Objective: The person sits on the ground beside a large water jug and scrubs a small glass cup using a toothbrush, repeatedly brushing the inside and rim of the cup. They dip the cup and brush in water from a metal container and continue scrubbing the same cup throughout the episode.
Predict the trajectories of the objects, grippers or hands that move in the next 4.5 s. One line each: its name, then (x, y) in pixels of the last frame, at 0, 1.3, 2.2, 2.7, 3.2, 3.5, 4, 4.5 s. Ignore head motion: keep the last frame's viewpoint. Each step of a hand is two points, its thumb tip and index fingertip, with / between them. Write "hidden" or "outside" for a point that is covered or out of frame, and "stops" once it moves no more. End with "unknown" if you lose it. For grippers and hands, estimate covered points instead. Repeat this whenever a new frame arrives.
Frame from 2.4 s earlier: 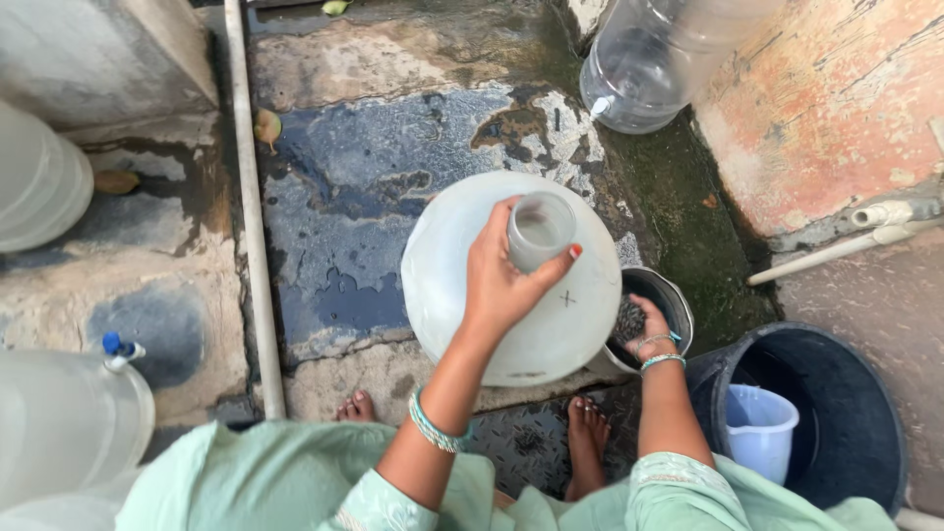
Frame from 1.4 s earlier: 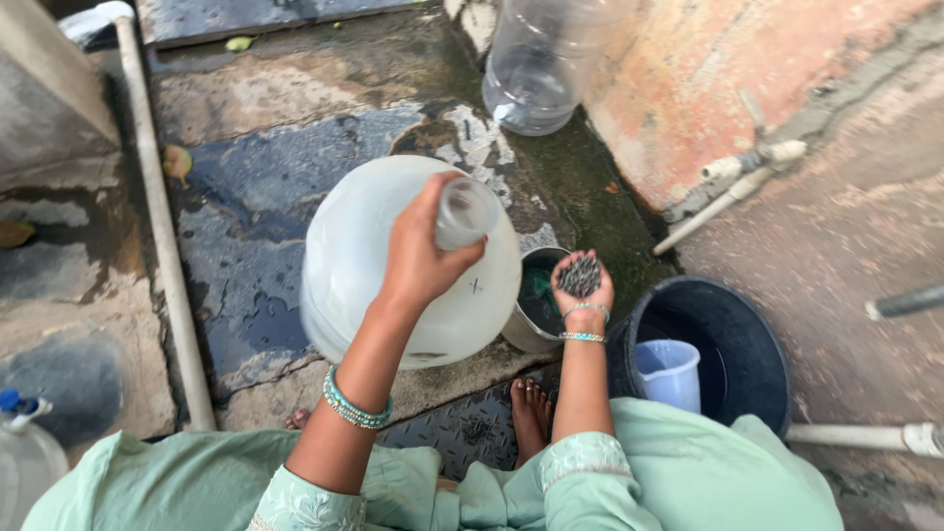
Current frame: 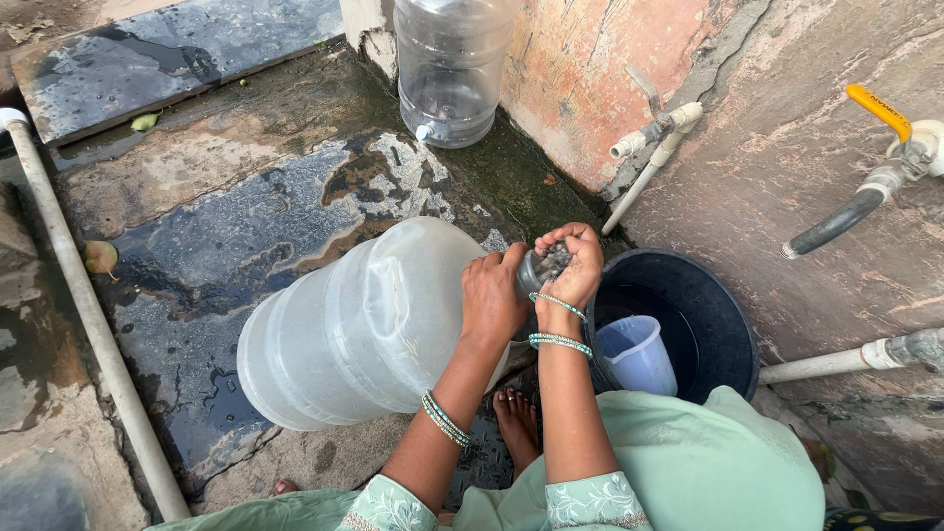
large translucent white water jug: (376, 324) (272, 302) (334, 299) (360, 301) (372, 305) stops
handful of dark gravel: (552, 261) (316, 292) hidden hidden hidden hidden hidden hidden
handful of dark gravel: hidden hidden (527, 274) (546, 270) (574, 239) (565, 237) stops
left hand: (524, 297)/(522, 248) (358, 279)/(310, 246) (458, 279)/(427, 242) (503, 294)/(490, 233) (537, 286)/(530, 231) (537, 281)/(530, 229) (541, 274)/(528, 227) (539, 287)/(533, 233)
right hand: (570, 237)/(565, 234) (457, 307)/(455, 296) (528, 235)/(515, 238) (558, 230)/(553, 227) (605, 203)/(587, 204) (585, 209)/(569, 211) (607, 197)/(559, 213) (620, 187)/(577, 196)

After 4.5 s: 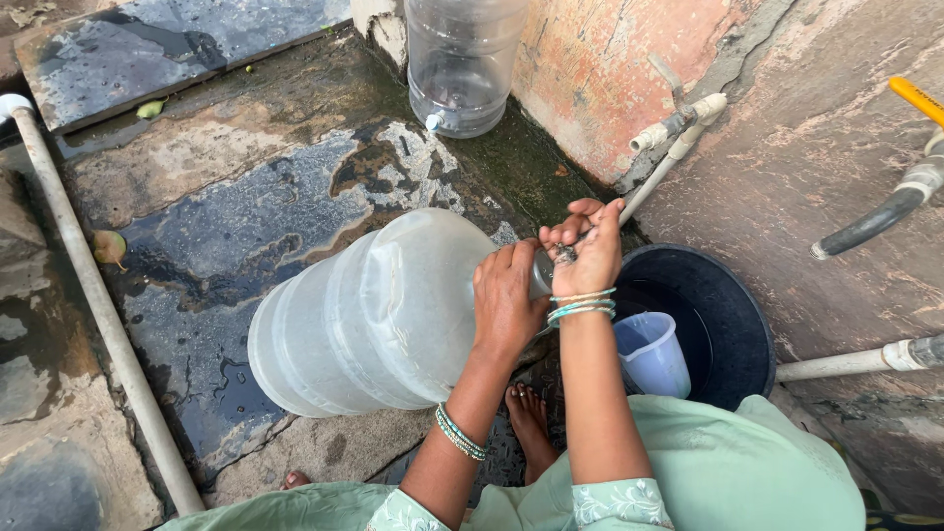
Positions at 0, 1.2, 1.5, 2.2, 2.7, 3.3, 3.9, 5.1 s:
large translucent white water jug: (381, 313) (305, 316) (301, 313) (318, 311) (324, 322) (325, 303) (325, 306) (334, 316)
purple and teal toothbrush: hidden hidden hidden (468, 178) (354, 263) (354, 248) (351, 239) (386, 254)
left hand: (541, 297)/(536, 247) (383, 308)/(356, 259) (380, 300)/(355, 252) (405, 280)/(390, 226) (400, 299)/(393, 234) (384, 289)/(389, 237) (385, 263)/(392, 237) (410, 293)/(415, 255)
right hand: (621, 203)/(579, 211) (493, 268)/(509, 269) (509, 296)/(519, 283) (464, 154)/(472, 142) (335, 240)/(351, 237) (333, 224)/(350, 226) (321, 247)/(346, 242) (383, 221)/(383, 230)

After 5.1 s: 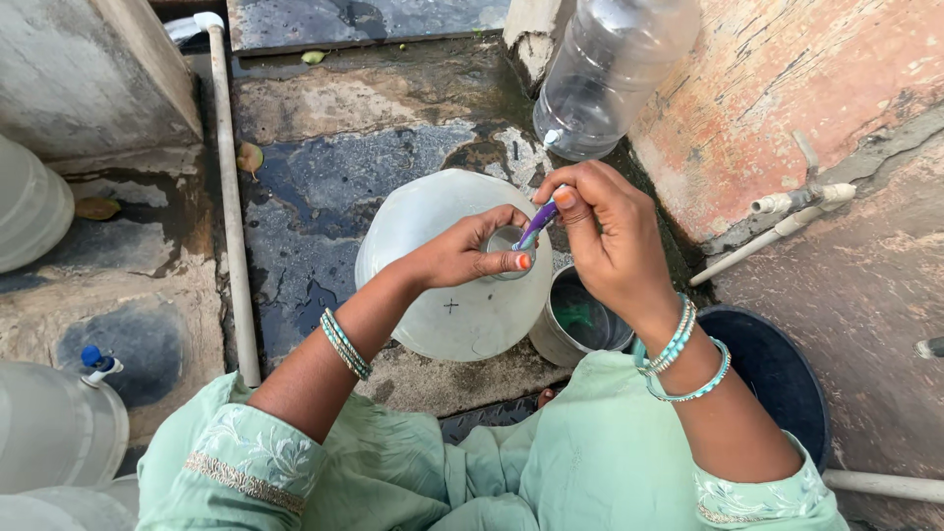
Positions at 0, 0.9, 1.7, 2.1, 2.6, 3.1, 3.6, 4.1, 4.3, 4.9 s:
large translucent white water jug: (454, 265) (453, 261) (451, 252) (446, 251) (437, 254) (442, 257) (441, 251) (440, 249) (444, 249) (448, 254)
purple and teal toothbrush: (538, 221) (518, 214) (536, 201) (554, 196) (504, 205) (504, 206) (496, 212) (493, 213) (504, 200) (507, 221)
left hand: (529, 266)/(535, 238) (523, 265)/(531, 219) (521, 229)/(520, 199) (528, 248)/(525, 205) (525, 248)/(531, 195) (529, 254)/(540, 191) (513, 251)/(517, 209) (501, 255)/(504, 215) (502, 259)/(505, 218) (485, 278)/(502, 232)
right hand: (559, 191)/(548, 200) (543, 182)/(528, 185) (586, 170)/(561, 177) (625, 153)/(593, 167) (510, 192)/(500, 193) (511, 189)/(504, 192) (505, 192)/(497, 196) (510, 188)/(501, 197) (530, 163)/(519, 175) (534, 186)/(523, 210)

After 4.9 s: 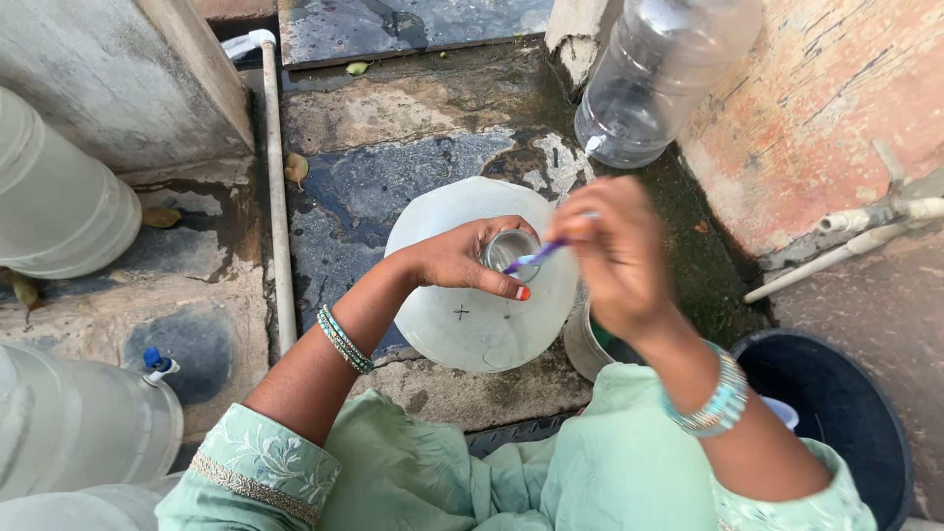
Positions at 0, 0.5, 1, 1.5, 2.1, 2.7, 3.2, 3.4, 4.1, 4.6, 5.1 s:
large translucent white water jug: (482, 274) (489, 281) (484, 265) (492, 267) (501, 289) (496, 280) (500, 285) stops
purple and teal toothbrush: (543, 251) (532, 258) (523, 243) (521, 245) (529, 268) (536, 235) (536, 255) (572, 261) (551, 265) (537, 274) (522, 289)
left hand: (520, 301)/(538, 251) (526, 308)/(547, 264) (521, 298)/(510, 200) (525, 281)/(515, 209) (528, 321)/(547, 249) (521, 303)/(535, 233) (523, 314)/(540, 224) (519, 317)/(540, 245) (529, 319)/(527, 258) (529, 310)/(533, 248) (517, 314)/(538, 263)
right hand: (573, 216)/(561, 238) (542, 231)/(535, 238) (516, 230)/(521, 231) (508, 231)/(518, 230) (513, 259)/(523, 255) (559, 194)/(543, 215) (532, 214)/(531, 231) (611, 202)/(589, 225) (566, 222)/(560, 237) (530, 240)/(536, 254) (506, 253)/(522, 267)

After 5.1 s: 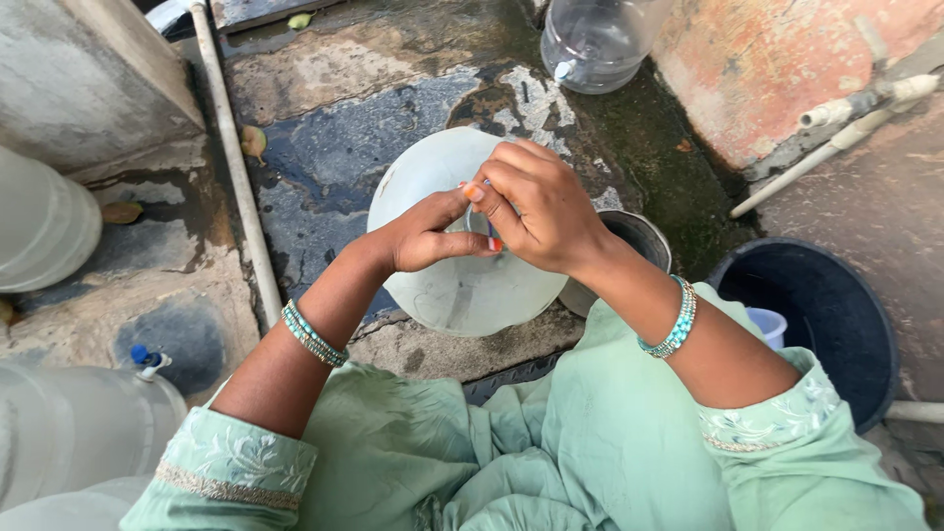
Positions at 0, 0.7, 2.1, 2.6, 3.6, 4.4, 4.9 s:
large translucent white water jug: (470, 233) (471, 223) (472, 213) (472, 213) (487, 216) (480, 218) (472, 213)
purple and teal toothbrush: (488, 224) (510, 196) hidden hidden (509, 182) (512, 173) (495, 167)
left hand: (491, 252)/(507, 198) (497, 233)/(503, 173) (366, 244)/(359, 234) (244, 450)/(218, 463) (534, 217)/(547, 171) (520, 221)/(527, 176) (509, 205)/(514, 163)
right hand: (466, 188)/(486, 202) (510, 186)/(517, 172) (468, 187)/(485, 178) (468, 169)/(488, 160) (503, 167)/(512, 173) (527, 153)/(522, 161) (491, 147)/(492, 160)

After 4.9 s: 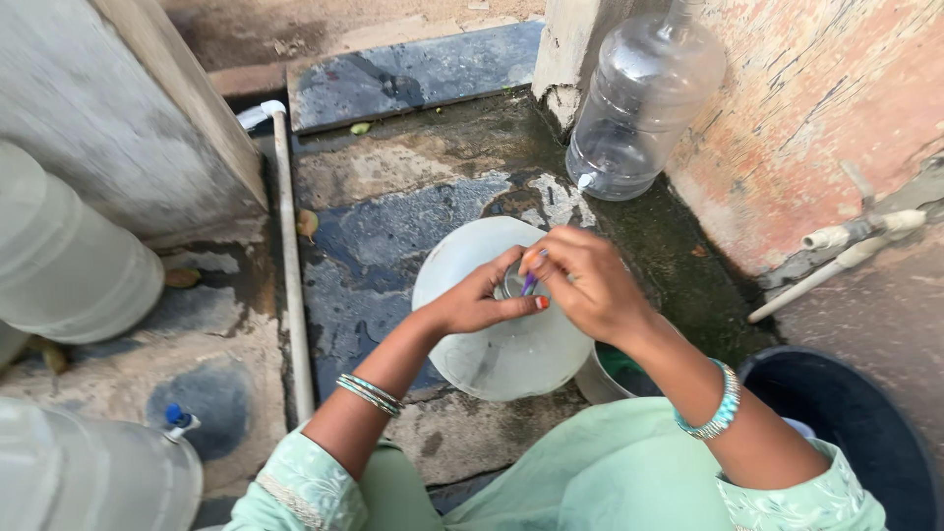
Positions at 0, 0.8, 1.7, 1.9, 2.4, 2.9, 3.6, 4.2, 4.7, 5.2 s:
purple and teal toothbrush: (531, 276) (556, 294) (536, 295) (571, 301) (564, 291) (559, 292) (590, 304) (547, 297) (557, 288) (590, 307)
left hand: (540, 306)/(544, 269) (540, 321)/(544, 278) (549, 329)/(553, 286) (543, 324)/(549, 281) (544, 326)/(546, 281) (556, 336)/(563, 285) (562, 337)/(569, 293) (558, 331)/(563, 281) (552, 328)/(555, 275) (561, 342)/(565, 287)
right hand: (529, 260)/(528, 268) (574, 284)/(569, 289) (528, 278)/(533, 285) (594, 288)/(580, 290) (603, 270)/(586, 279) (579, 268)/(568, 277) (633, 271)/(614, 284) (541, 277)/(543, 285) (572, 279)/(567, 273) (639, 284)/(613, 287)

